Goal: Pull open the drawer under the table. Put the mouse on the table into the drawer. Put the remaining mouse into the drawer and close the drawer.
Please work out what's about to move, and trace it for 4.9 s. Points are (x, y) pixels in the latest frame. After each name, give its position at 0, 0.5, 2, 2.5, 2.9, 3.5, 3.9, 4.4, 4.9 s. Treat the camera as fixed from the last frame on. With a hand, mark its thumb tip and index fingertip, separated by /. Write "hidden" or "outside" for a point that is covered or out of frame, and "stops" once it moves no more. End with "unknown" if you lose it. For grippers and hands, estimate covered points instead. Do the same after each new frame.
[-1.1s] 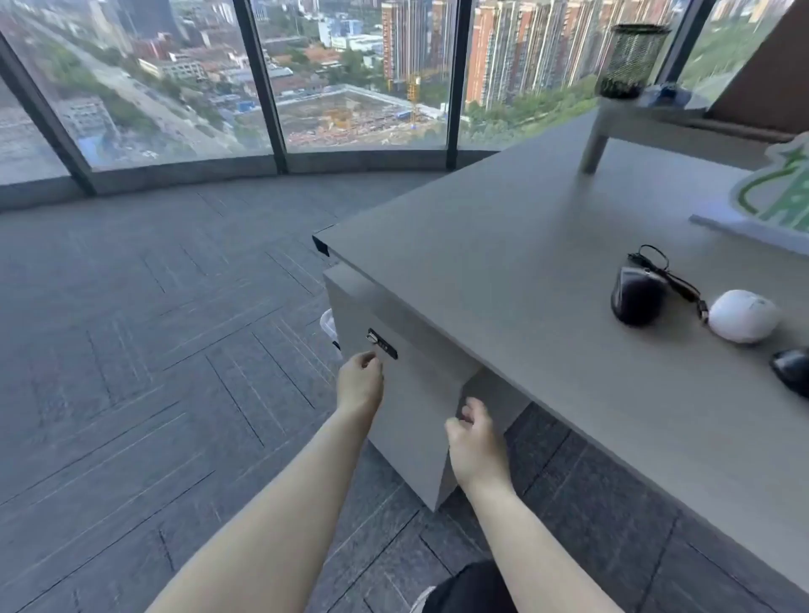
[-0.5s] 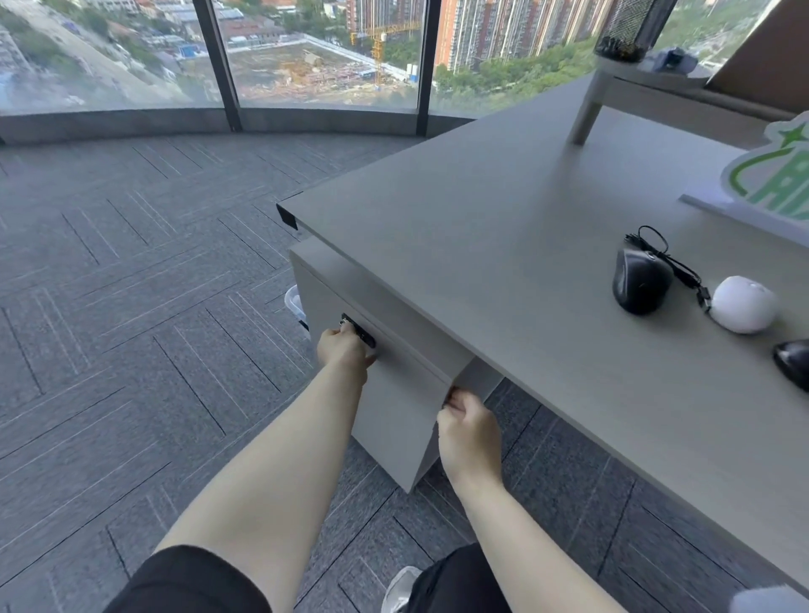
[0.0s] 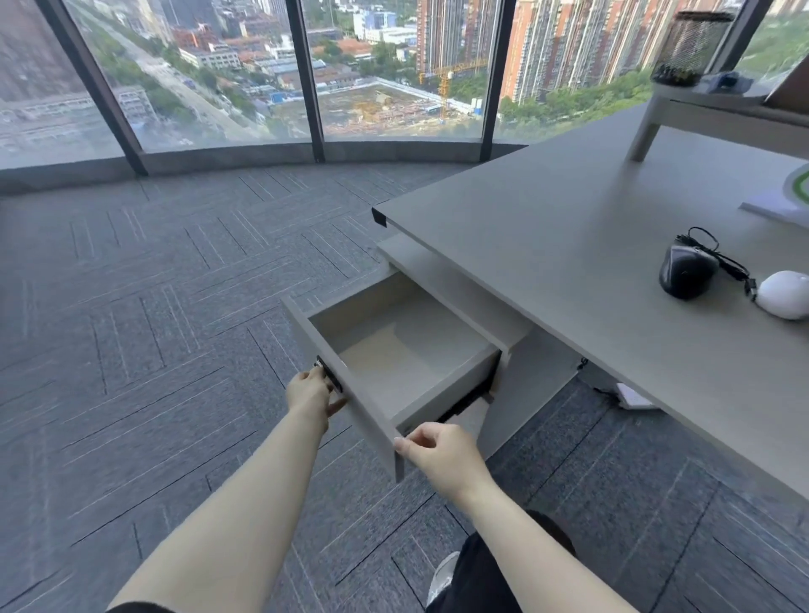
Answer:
gray desk drawer: (386, 360) (351, 393) (379, 362) stops
black wired mouse: (688, 269) (688, 269) (684, 189) (413, 215) (361, 343) (363, 363) (365, 377) stops
white wireless mouse: (784, 294) hidden (755, 236) (469, 252) (408, 347) (423, 367) stops
black wired mouse: outside outside outside outside outside outside outside outside (767, 209)
left hand: (321, 371)/(328, 369) (250, 414)/(260, 411) (683, 211)/(677, 167) (419, 232)/(407, 190) (368, 353)/(358, 330) (404, 298)/(404, 285) (783, 326)/(774, 296) outside (719, 229)/(665, 173)
right hand: (394, 438)/(404, 459) (301, 512)/(321, 527) (744, 245)/(744, 214) (451, 263)/(460, 232) (406, 354)/(407, 332) (444, 287)/(434, 271) outside outside (783, 284)/outside

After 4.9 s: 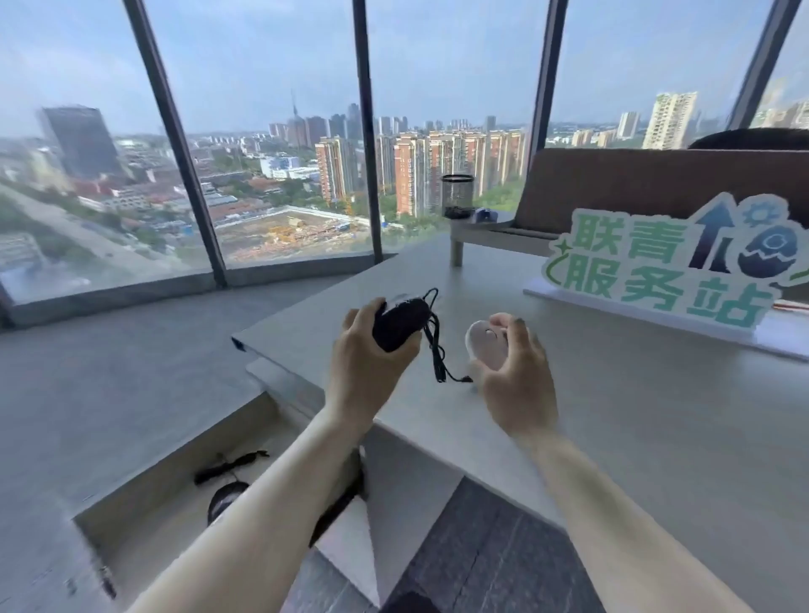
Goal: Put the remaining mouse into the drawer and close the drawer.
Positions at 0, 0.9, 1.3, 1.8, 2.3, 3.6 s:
gray desk drawer: (215, 506) (215, 506) (215, 506) (187, 527) (217, 507) (305, 425)
black wired mouse: (399, 324) (118, 496) (74, 535) outside outside hidden
white wireless mouse: (487, 345) (274, 460) (174, 513) outside outside hidden
left hand: (417, 331)/(386, 298) (181, 528)/(147, 524) (182, 513)/(155, 510) (58, 603)/(73, 582) (140, 559)/(161, 532) (302, 431)/(304, 421)
right hand: (473, 358)/(486, 321) (243, 521)/(258, 478) (230, 500)/(238, 485) outside outside/(199, 594) (347, 452)/(369, 443)

